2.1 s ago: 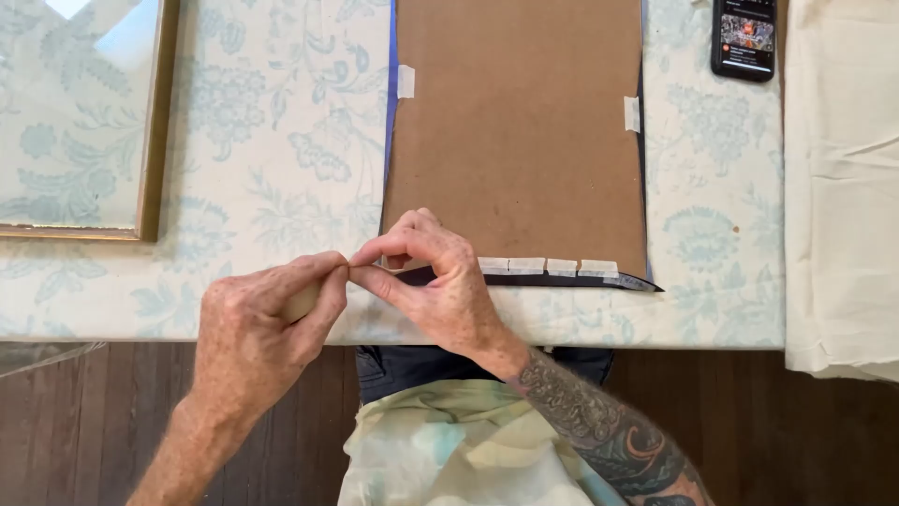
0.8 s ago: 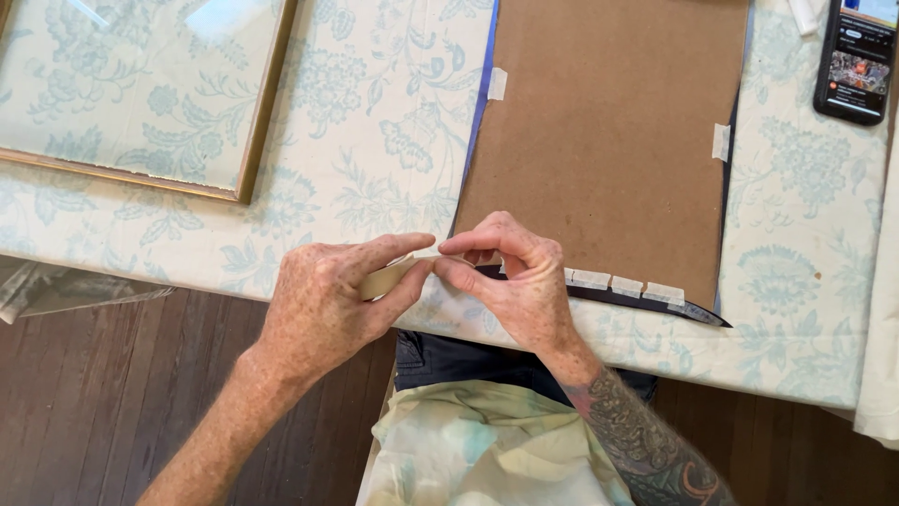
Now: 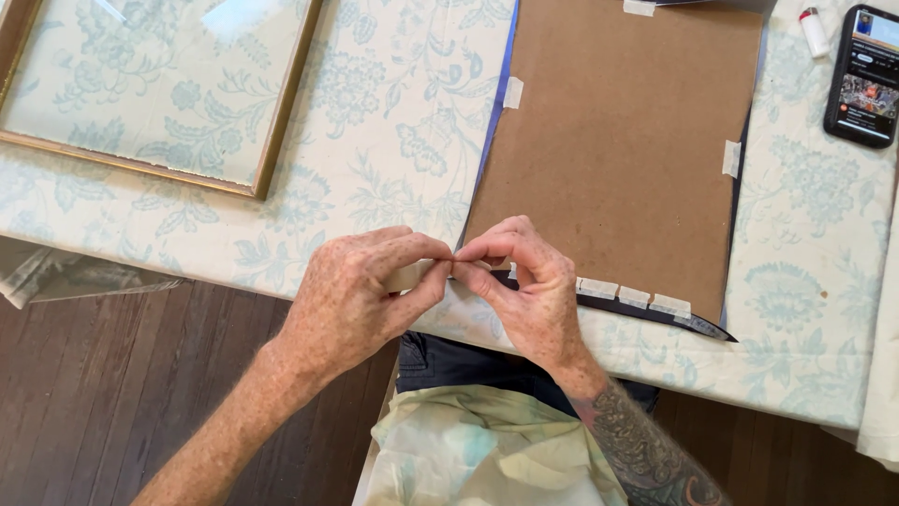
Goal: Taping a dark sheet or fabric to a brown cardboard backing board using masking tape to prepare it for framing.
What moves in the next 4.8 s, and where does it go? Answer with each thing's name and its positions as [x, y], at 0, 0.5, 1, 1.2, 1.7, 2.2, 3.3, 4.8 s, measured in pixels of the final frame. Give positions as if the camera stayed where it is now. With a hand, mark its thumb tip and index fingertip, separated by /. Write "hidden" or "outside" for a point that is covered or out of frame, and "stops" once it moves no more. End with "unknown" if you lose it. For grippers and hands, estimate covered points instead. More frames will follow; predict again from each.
roll of masking tape: [402, 277] [362, 270] [362, 210] [382, 211] stops
small strip of masking tape: [452, 263] [491, 294] [647, 384] [788, 387] [755, 367] [728, 332] [726, 319] [724, 315]
left hand: [447, 263]/[455, 265] [397, 237]/[414, 232] [394, 252]/[396, 187] [505, 275]/[503, 220] [754, 368]/[763, 363] [713, 332]/[727, 326] [725, 321]/[729, 317] [711, 306]/[729, 304]
right hand: [446, 266]/[455, 252] [477, 297]/[493, 292] [647, 386]/[655, 383] [780, 399]/[800, 387] [746, 383]/[762, 362] [735, 334]/[750, 321] [737, 329]/[735, 319] [747, 327]/[753, 321]

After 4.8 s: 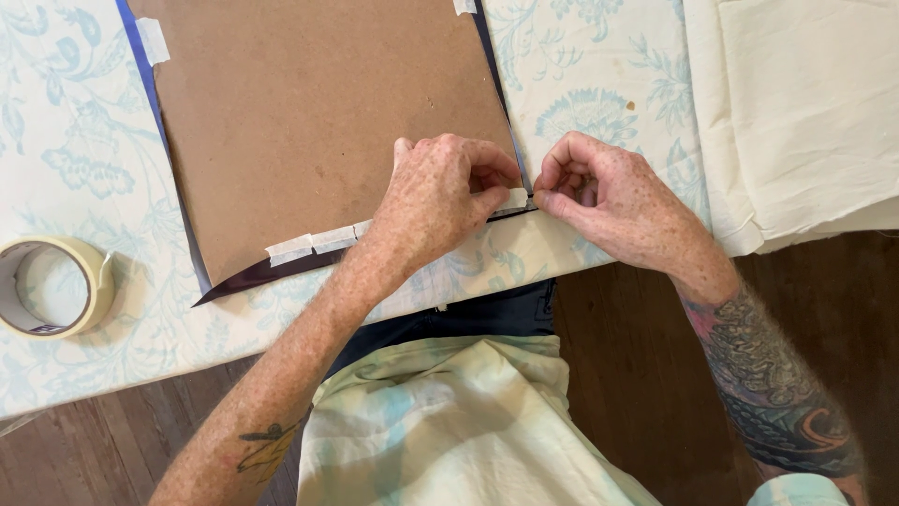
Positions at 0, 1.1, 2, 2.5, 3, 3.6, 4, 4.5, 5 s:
left hand: [498, 193]/[517, 182] [506, 197]/[518, 183] [506, 197]/[517, 183] [511, 200]/[516, 185] [499, 202]/[513, 185] [479, 208]/[500, 187] [487, 209]/[497, 200] [500, 195]/[495, 200] [491, 187]/[491, 190]
right hand: [539, 201]/[544, 190] [542, 201]/[543, 192] [541, 199]/[544, 189] [529, 202]/[538, 181] [525, 206]/[539, 181] [533, 212]/[524, 186] [514, 212]/[517, 204] [511, 196]/[526, 195] [514, 199]/[528, 198]

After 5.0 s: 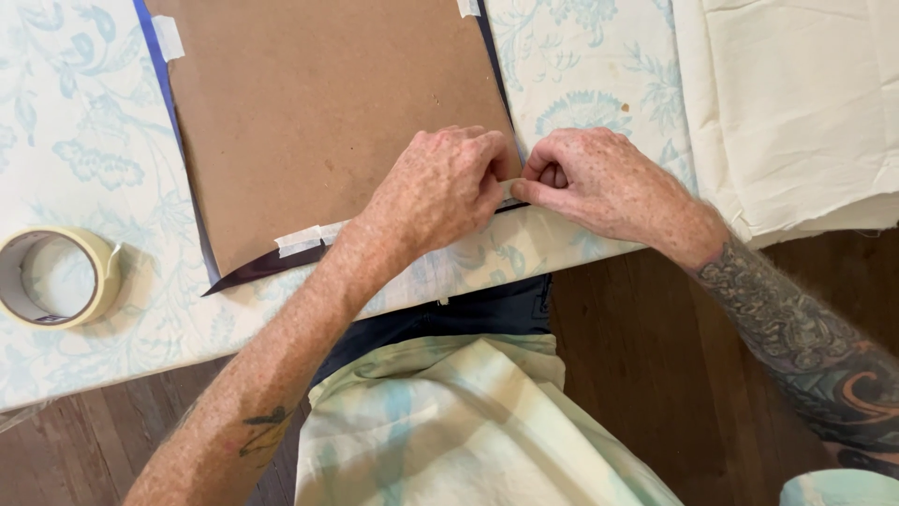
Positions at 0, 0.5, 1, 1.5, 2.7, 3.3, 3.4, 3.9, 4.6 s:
left hand: [495, 178]/[495, 181] [517, 196]/[502, 187] [501, 195]/[494, 199] [497, 188]/[496, 188] [521, 187]/[478, 181] [498, 183]/[496, 194] [525, 188]/[501, 192] [503, 186]/[498, 190] [510, 194]/[497, 185]

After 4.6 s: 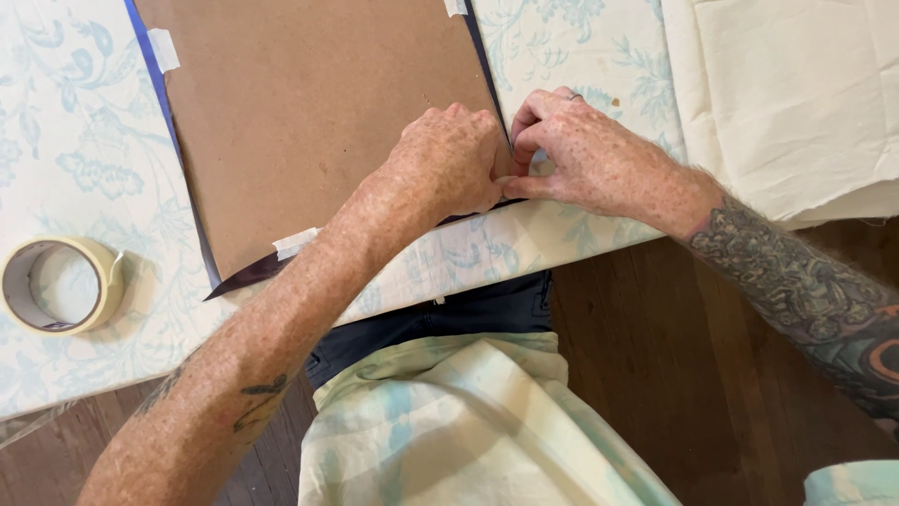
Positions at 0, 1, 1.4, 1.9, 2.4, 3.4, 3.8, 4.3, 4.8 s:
left hand: [502, 191]/[489, 183] [514, 195]/[488, 184] [501, 198]/[500, 192] [497, 189]/[495, 188] [489, 201]/[495, 199] [499, 187]/[493, 187] [492, 187]/[485, 186] [504, 187]/[482, 168] [492, 199]/[472, 153]
right hand: [500, 196]/[526, 186] [510, 201]/[526, 188] [503, 194]/[529, 188] [509, 195]/[527, 186] [512, 196]/[534, 188] [502, 188]/[533, 186] [504, 187]/[529, 186] [507, 187]/[526, 187] [506, 197]/[526, 149]

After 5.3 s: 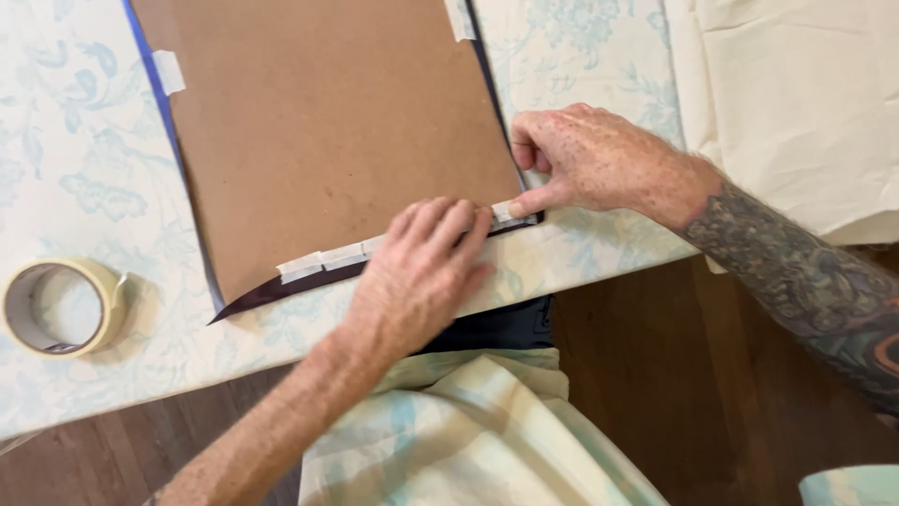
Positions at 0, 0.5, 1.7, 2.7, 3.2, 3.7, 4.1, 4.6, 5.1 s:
left hand: [481, 271]/[488, 219] [516, 289]/[499, 209] [523, 275]/[511, 208] [510, 259]/[512, 211] [497, 205]/[507, 203] [506, 198]/[508, 193] [507, 208]/[506, 188] [504, 232]/[521, 169] [506, 259]/[506, 209]
right hand: [515, 220]/[530, 173] [514, 223]/[534, 175] [538, 203]/[537, 178] [536, 202]/[547, 190] [539, 202]/[543, 192] [550, 191]/[545, 196] [567, 179]/[533, 194] [569, 187]/[555, 171] [538, 230]/[544, 199]

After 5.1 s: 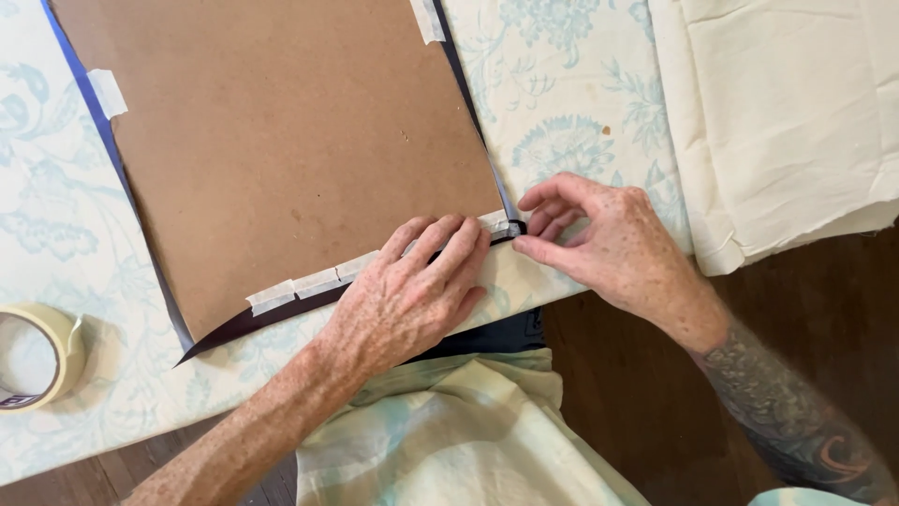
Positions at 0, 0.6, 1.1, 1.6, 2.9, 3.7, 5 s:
left hand: [484, 280]/[481, 228] [489, 296]/[480, 227] [481, 285]/[475, 242] [485, 291]/[480, 235] [499, 309]/[487, 249] [502, 295]/[494, 241] [495, 299]/[478, 245]
right hand: [516, 246]/[520, 214] [523, 231]/[523, 215] [505, 245]/[519, 235] [515, 230]/[528, 237] [504, 217]/[515, 212] [501, 219]/[511, 213] [507, 243]/[496, 239]

